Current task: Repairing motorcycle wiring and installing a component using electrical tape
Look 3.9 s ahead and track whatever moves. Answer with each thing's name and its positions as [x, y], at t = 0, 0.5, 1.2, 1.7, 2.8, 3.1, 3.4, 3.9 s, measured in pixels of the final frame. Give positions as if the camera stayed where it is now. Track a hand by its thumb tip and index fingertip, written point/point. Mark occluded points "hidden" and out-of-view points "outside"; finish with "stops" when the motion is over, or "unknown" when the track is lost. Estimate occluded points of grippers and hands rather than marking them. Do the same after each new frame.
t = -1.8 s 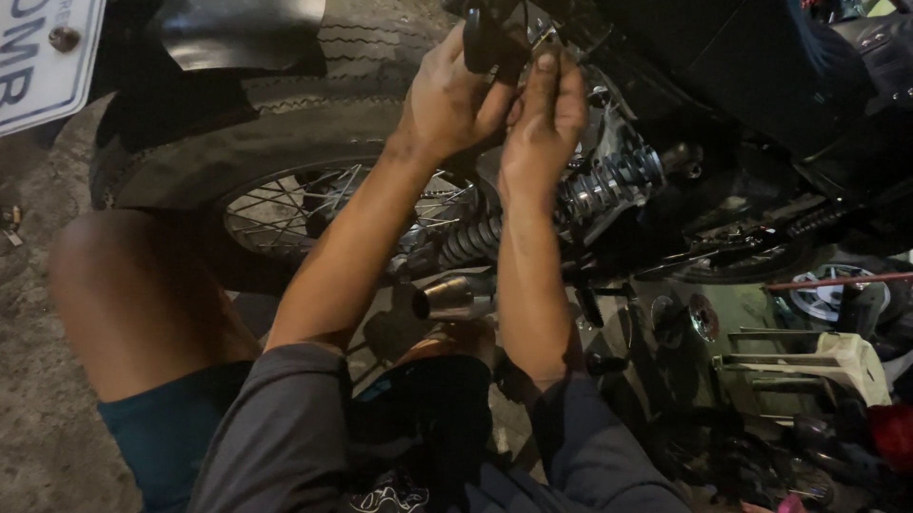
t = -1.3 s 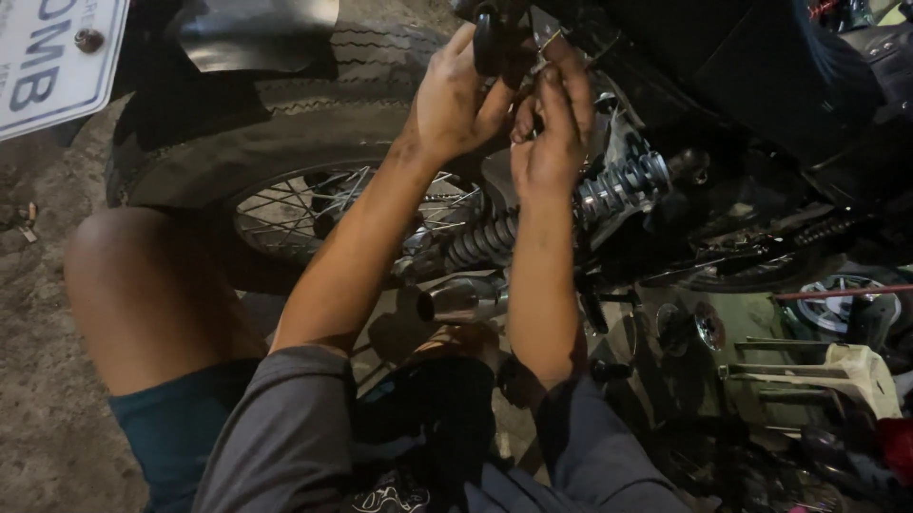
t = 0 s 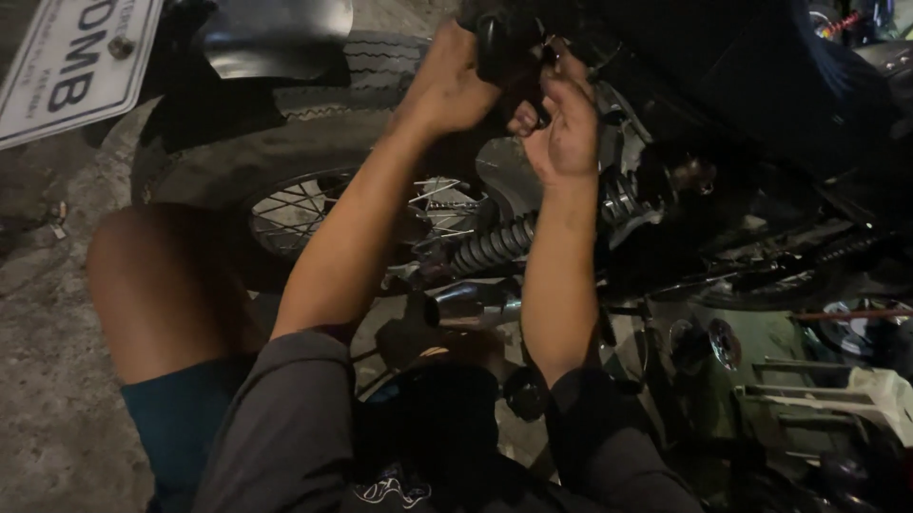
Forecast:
black turn signal light: [498, 46] [496, 43] [490, 47] [493, 51] [492, 50] [492, 53] [498, 59] [496, 65]
left hand: [502, 70]/[483, 72] [527, 55]/[505, 74] [522, 71]/[494, 90] [523, 73]/[512, 73] [524, 58]/[515, 74] [524, 62]/[515, 75] [527, 75]/[507, 92] [531, 77]/[497, 95]
right hand: [546, 81]/[547, 45] [533, 86]/[538, 35] [540, 90]/[540, 41] [549, 78]/[549, 51] [550, 74]/[549, 61] [557, 76]/[550, 69] [564, 78]/[559, 73] [569, 74]/[556, 69]

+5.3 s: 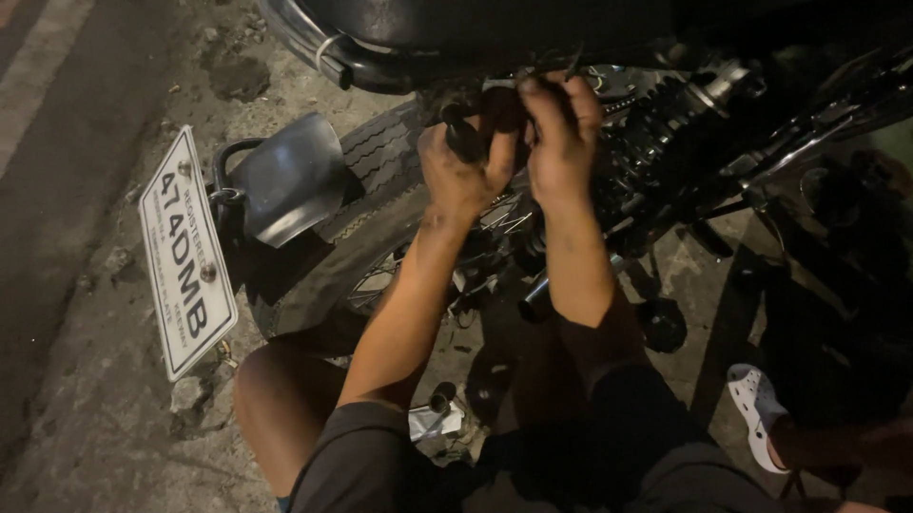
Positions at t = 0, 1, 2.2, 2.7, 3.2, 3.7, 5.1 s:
black turn signal light: [462, 133] [461, 135] [455, 137] [446, 137] [449, 135] [446, 139] [378, 117]
left hand: [505, 115]/[490, 143] [501, 117]/[494, 119] [511, 108]/[487, 110] [507, 104]/[496, 84] [506, 107]/[508, 95] [499, 113]/[505, 102] [437, 131]/[428, 111]
right hand: [535, 86]/[539, 86] [520, 95]/[516, 88] [525, 107]/[520, 88] [526, 99]/[518, 84] [521, 102]/[518, 87] [528, 104]/[516, 91] [478, 92]/[499, 72]

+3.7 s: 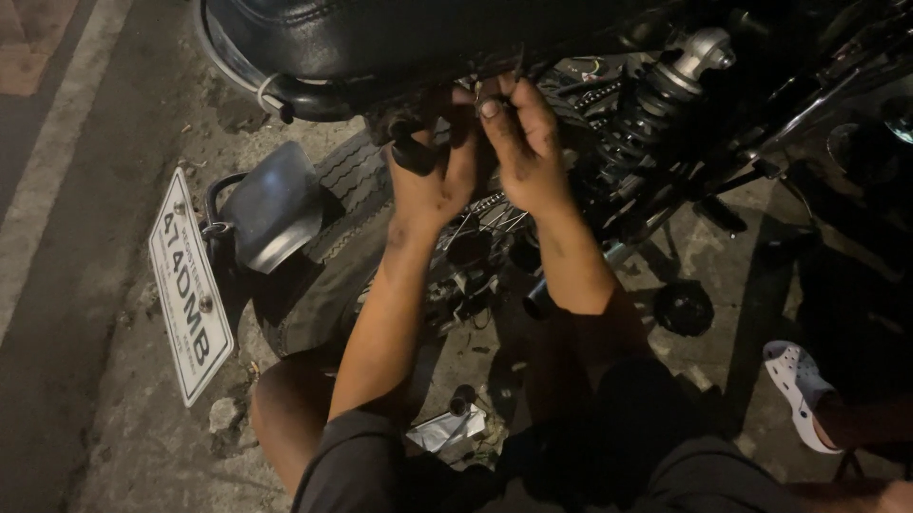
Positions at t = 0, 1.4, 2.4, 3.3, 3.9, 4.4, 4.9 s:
black turn signal light: [412, 148] [355, 133] [411, 127] [381, 153] [403, 150] stops
left hand: [460, 117]/[467, 105] [415, 140]/[404, 121] [488, 127]/[465, 91] [439, 136]/[433, 121] [445, 117]/[444, 111] stops
right hand: [486, 105]/[476, 93] [443, 98]/[464, 75] [468, 87]/[472, 75] [466, 121]/[464, 100] [476, 110]/[473, 89] [468, 104]/[465, 92] [477, 111]/[468, 95]

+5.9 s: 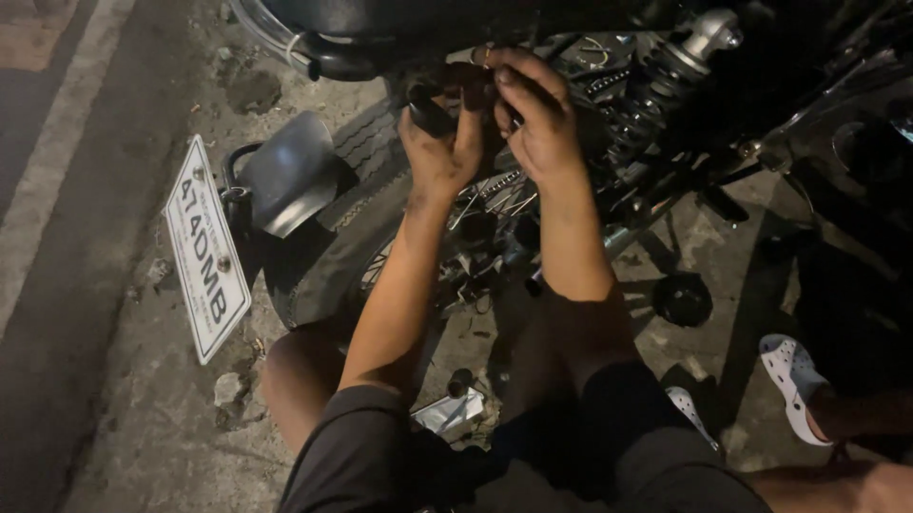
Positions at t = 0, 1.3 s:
left hand: [470, 92]/[469, 78] [479, 115]/[456, 96]

